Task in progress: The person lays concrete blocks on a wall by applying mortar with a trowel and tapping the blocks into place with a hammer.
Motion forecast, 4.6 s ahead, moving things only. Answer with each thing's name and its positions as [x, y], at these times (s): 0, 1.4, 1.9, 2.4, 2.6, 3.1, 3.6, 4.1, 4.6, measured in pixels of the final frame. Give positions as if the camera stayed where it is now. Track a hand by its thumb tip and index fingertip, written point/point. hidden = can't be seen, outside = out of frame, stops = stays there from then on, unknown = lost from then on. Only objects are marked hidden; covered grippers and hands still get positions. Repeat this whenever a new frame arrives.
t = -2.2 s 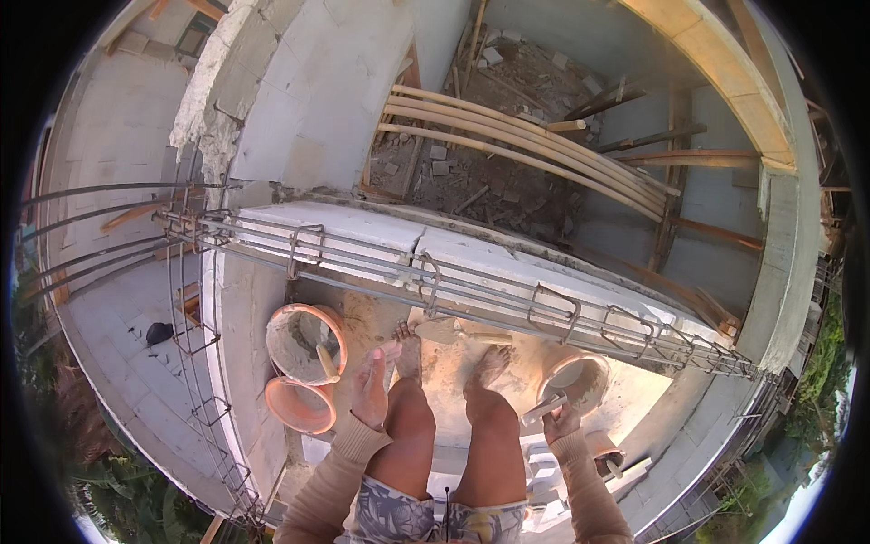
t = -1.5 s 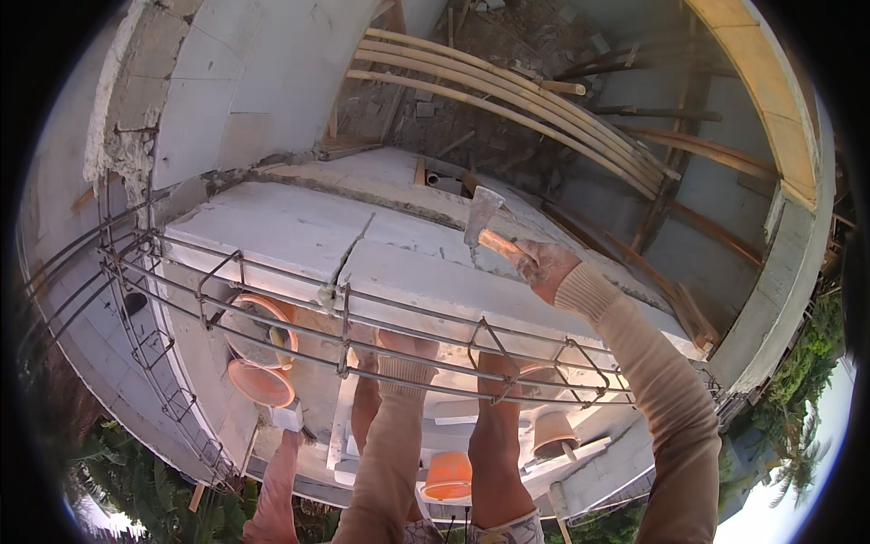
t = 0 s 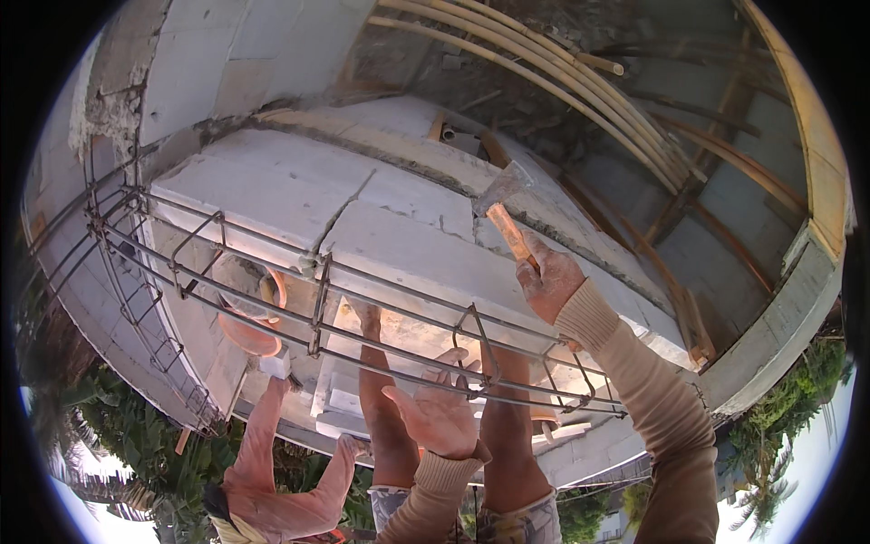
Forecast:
hatchet-style hammer with wooden handle: [506, 224] [494, 225] [491, 226] [494, 237] [500, 196] [422, 201] [443, 172] [425, 201] [436, 216]
left hand: [385, 384]/[434, 345] [397, 371]/[459, 363] [423, 366]/[477, 358] [429, 364]/[484, 358] [431, 363]/[484, 357] [427, 363]/[484, 355] [346, 304]/[364, 272] [327, 292]/[344, 249] [334, 287]/[355, 245]
right hand: [522, 265]/[531, 232] [503, 267]/[503, 237] [511, 256]/[513, 229] [517, 260]/[514, 238] [513, 231]/[516, 207] [451, 225]/[447, 200] [454, 217]/[451, 177] [457, 239]/[447, 204] [461, 232]/[464, 203]

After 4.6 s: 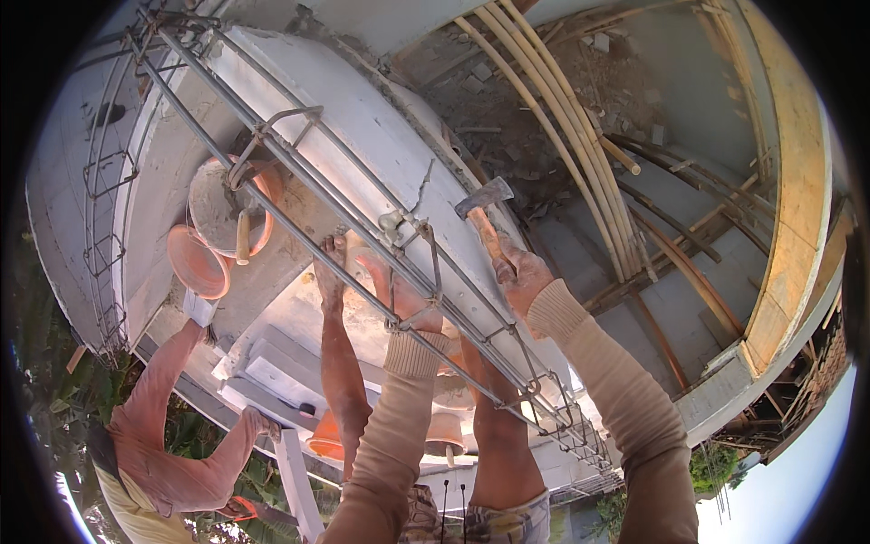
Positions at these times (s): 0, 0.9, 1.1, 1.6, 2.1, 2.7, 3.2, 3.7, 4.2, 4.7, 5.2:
hatchet-style hammer with wooden handle: [487, 230] [555, 209] [583, 253] [521, 291] [552, 274] [553, 285] [563, 286] [550, 354] [466, 415] [429, 315] [412, 246]
left hand: [365, 255]/[400, 221] [395, 245]/[409, 230] [376, 249]/[406, 233] [373, 252]/[398, 237] [366, 251]/[395, 237] [375, 245]/[411, 230] [389, 250]/[408, 235] [354, 242]/[348, 212] [391, 254]/[420, 226] [386, 236]/[442, 199] [392, 230]/[446, 198]
right hand: [508, 255]/[513, 230] [557, 253]/[566, 223] [571, 297]/[582, 275] [534, 328]/[534, 304] [545, 323]/[551, 294] [551, 324]/[560, 307] [547, 332]/[550, 309] [501, 355]/[540, 336] [438, 405]/[465, 401] [426, 317]/[446, 322] [414, 262]/[433, 264]

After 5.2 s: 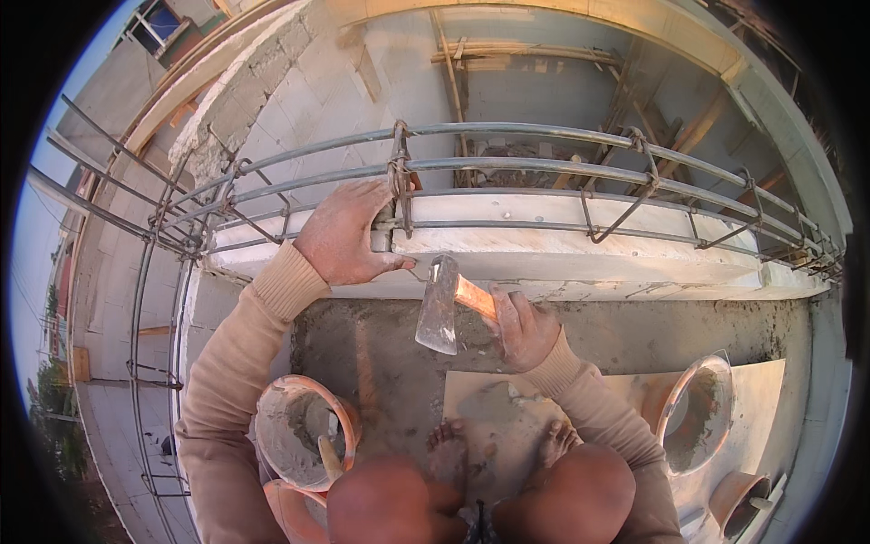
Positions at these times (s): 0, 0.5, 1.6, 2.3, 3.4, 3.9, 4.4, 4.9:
hatchet-style hammer with wooden handle: [466, 296] [462, 290] [586, 349] [577, 313] [626, 328] [606, 339] [581, 308] [580, 324]
left hand: [412, 264]/[408, 185] [384, 260]/[395, 180] [480, 81]/[491, 97] [487, 84]/[517, 98] [579, 136]/[567, 136] [527, 272]/[502, 186] [514, 267]/[495, 191] [513, 265]/[495, 189]
right hand: [492, 321]/[494, 283] [493, 314]/[495, 274] [575, 353]/[592, 336] [558, 310]/[580, 302] [606, 328]/[600, 317] [591, 346]/[583, 333] [562, 313]/[558, 310] [549, 313]/[565, 300]

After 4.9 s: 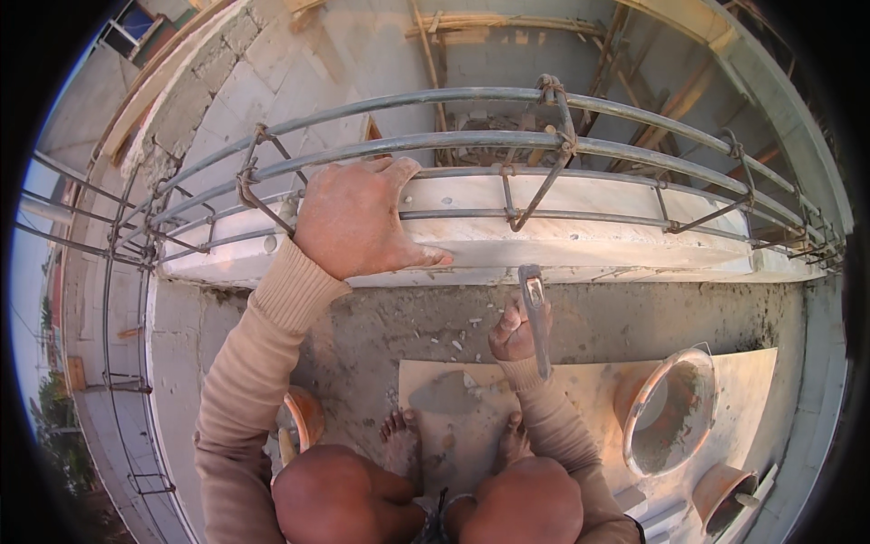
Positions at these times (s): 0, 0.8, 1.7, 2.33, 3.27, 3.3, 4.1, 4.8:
hatchet-style hammer with wooden handle: [530, 316] [595, 304] [560, 304] [679, 308] [618, 307] [616, 305] [565, 335] [475, 359]
left hand: [435, 256]/[411, 173] [436, 253]/[407, 164] [445, 263]/[410, 157] [463, 236]/[440, 156] [460, 234]/[429, 153] [463, 235]/[434, 154] [418, 300]/[380, 269] [334, 244]/[209, 257]
right hand: [493, 304]/[513, 288] [567, 313]/[565, 304] [540, 322]/[535, 319] [662, 311]/[638, 291] [601, 293]/[602, 272] [601, 295]/[602, 272] [551, 345]/[537, 345] [459, 370]/[472, 347]

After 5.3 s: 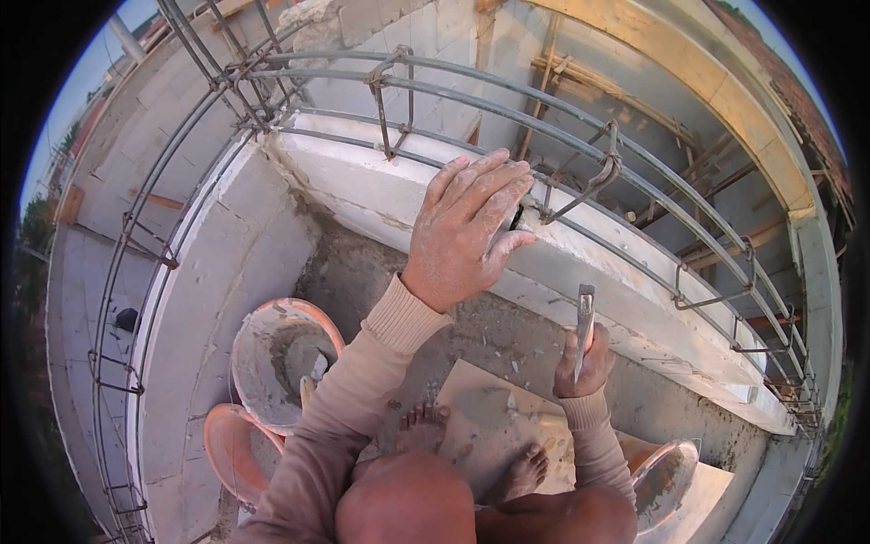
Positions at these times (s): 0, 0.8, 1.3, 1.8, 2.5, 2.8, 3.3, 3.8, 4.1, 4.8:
hatchet-style hammer with wooden handle: [585, 333] [586, 332] [592, 347] [537, 391] [563, 418] [603, 454] [721, 451] [642, 155] [576, 213] [557, 191]
left hand: [523, 244]/[525, 179] [540, 243]/[544, 206] [538, 245]/[543, 197] [487, 295]/[474, 288] [484, 267]/[491, 281] [521, 343]/[510, 348] [517, 333]/[516, 369] [504, 265]/[511, 275] [505, 249]/[506, 265] [499, 261]/[514, 264]
right hand: [569, 334]/[583, 325] [571, 324]/[580, 318] [573, 350]/[576, 341] [531, 395]/[538, 387] [560, 422]/[564, 416] [603, 467]/[608, 460] [722, 484]/[723, 462] [670, 164]/[661, 182] [605, 214]/[594, 226] [591, 192]/[577, 207]

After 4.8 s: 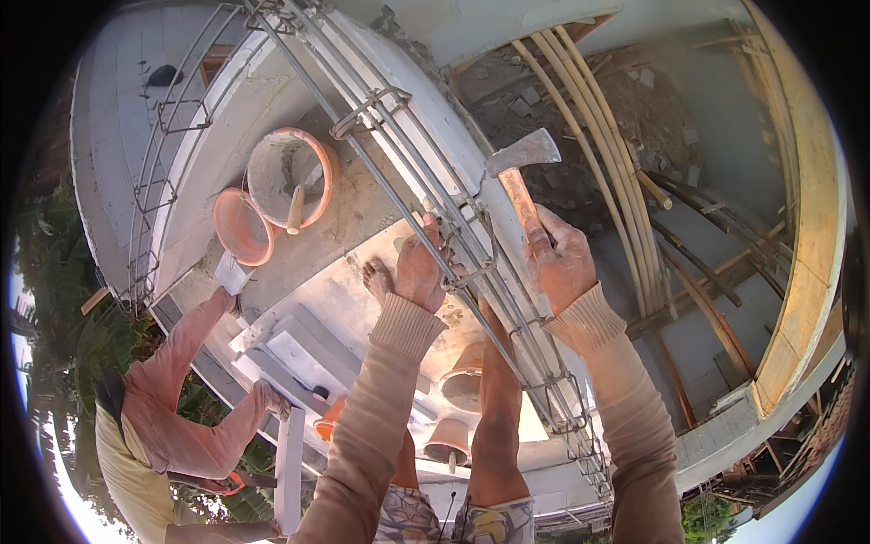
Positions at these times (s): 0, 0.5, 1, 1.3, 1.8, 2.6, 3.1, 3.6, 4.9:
hatchet-style hammer with wooden handle: [521, 196] [510, 205] [510, 195] [554, 206] [577, 224] [559, 230] [568, 255] [610, 340] [393, 293]
left hand: [432, 216]/[455, 213] [439, 216]/[465, 219] [427, 212]/[454, 214] [428, 209]/[457, 208] [426, 214]/[451, 206] [439, 248]/[460, 242] [428, 273]/[444, 272] [447, 304]/[445, 306] [318, 389]/[332, 382]
right hand: [534, 226]/[530, 215] [526, 225]/[519, 214] [526, 218]/[516, 210] [557, 229]/[550, 220] [574, 246]/[573, 237] [562, 254]/[563, 245] [569, 276]/[571, 271] [608, 356]/[612, 352] [401, 297]/[410, 283]

